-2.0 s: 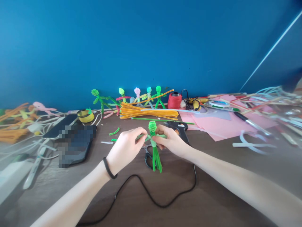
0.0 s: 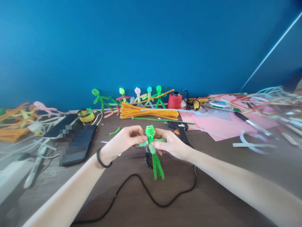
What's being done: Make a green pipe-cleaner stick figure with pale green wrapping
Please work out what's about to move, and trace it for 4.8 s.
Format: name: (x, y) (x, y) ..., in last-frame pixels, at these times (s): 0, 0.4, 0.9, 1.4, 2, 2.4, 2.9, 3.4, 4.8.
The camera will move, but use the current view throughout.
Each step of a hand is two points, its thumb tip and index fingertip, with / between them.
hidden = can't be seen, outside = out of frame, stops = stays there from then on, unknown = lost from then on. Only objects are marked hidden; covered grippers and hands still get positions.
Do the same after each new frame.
green pipe-cleaner stick figure with pale green wrapping: (152, 148) (152, 146) (153, 139) (154, 141) (153, 142) (152, 142) (154, 137) (155, 138) (154, 141)
left hand: (149, 138)/(143, 141) (150, 137)/(149, 147) (150, 137)/(151, 139) (149, 136)/(150, 134) (147, 136)/(148, 137) (148, 136)/(147, 138) (144, 136)/(145, 136) (147, 137)/(150, 139) (144, 139)/(151, 134)
right hand: (151, 145)/(149, 142) (153, 143)/(149, 139) (155, 134)/(156, 133) (154, 137)/(155, 135) (153, 138)/(154, 136) (153, 139)/(155, 137) (157, 130)/(160, 130) (155, 132)/(159, 132) (154, 136)/(155, 136)

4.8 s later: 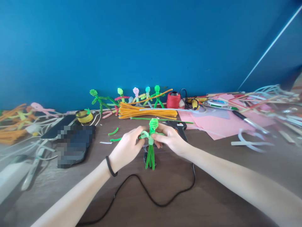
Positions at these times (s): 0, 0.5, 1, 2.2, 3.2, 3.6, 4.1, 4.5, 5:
left hand: (142, 139)/(149, 134) (144, 138)/(145, 136) (145, 137)/(146, 136) (145, 138)/(146, 137) (145, 133)/(144, 137) (146, 135)/(143, 135) (146, 137)/(145, 134) stops

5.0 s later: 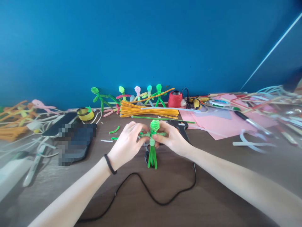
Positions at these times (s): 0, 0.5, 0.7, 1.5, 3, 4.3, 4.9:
left hand: (147, 137)/(147, 134) (149, 139)/(150, 136) (150, 139)/(150, 137) (151, 139)/(152, 134) (152, 141)/(152, 141) (146, 132)/(146, 137) (148, 139)/(147, 143)

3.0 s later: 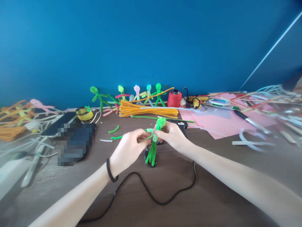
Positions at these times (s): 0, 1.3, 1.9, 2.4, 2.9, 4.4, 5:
green pipe-cleaner stick figure with pale green wrapping: (155, 138) (157, 143) (156, 139) (158, 143) (159, 149) (161, 148) (161, 141)
left hand: (152, 140)/(152, 141) (146, 131)/(145, 136) (147, 138)/(146, 143) (150, 138)/(149, 138) (150, 135)/(149, 136) (149, 135)/(145, 131) (145, 139)/(144, 142)
right hand: (153, 132)/(158, 132) (155, 136)/(156, 133) (155, 133)/(157, 132) (155, 137)/(156, 135) (155, 144)/(156, 141) (156, 142)/(155, 141) (158, 133)/(158, 132)

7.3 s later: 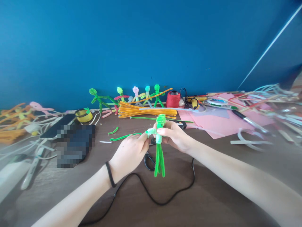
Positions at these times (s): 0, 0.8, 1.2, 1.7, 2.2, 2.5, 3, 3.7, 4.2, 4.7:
left hand: (146, 141)/(146, 146) (149, 137)/(143, 138) (148, 136)/(143, 135) (146, 134)/(143, 141) (147, 133)/(143, 143) (145, 134)/(145, 137) (144, 135)/(145, 136) (146, 137)/(146, 136) stops
right hand: (157, 131)/(158, 131) (155, 133)/(156, 132) (155, 134)/(155, 132) (155, 138)/(156, 137) (153, 139)/(156, 137) (154, 137)/(154, 136) stops

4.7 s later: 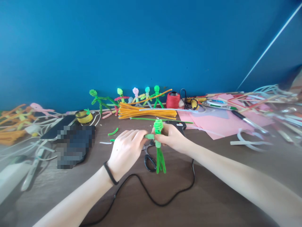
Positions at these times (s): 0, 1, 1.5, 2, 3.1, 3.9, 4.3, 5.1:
green pipe-cleaner stick figure with pale green wrapping: (158, 143) (157, 144) (150, 141) (150, 140) (147, 140) (145, 140) (134, 132) (120, 131)
left hand: (147, 138)/(146, 137) (150, 141)/(149, 135) (143, 137)/(144, 137) (146, 138)/(144, 143) (145, 137)/(144, 138) (147, 142)/(144, 137) (136, 133)/(136, 133) (124, 131)/(126, 133)
right hand: (154, 137)/(154, 136) (153, 139)/(154, 136) (150, 137)/(151, 135) (151, 136)/(150, 135) (147, 142)/(146, 135) (148, 138)/(146, 135) (149, 138)/(147, 133) (146, 130)/(142, 132)

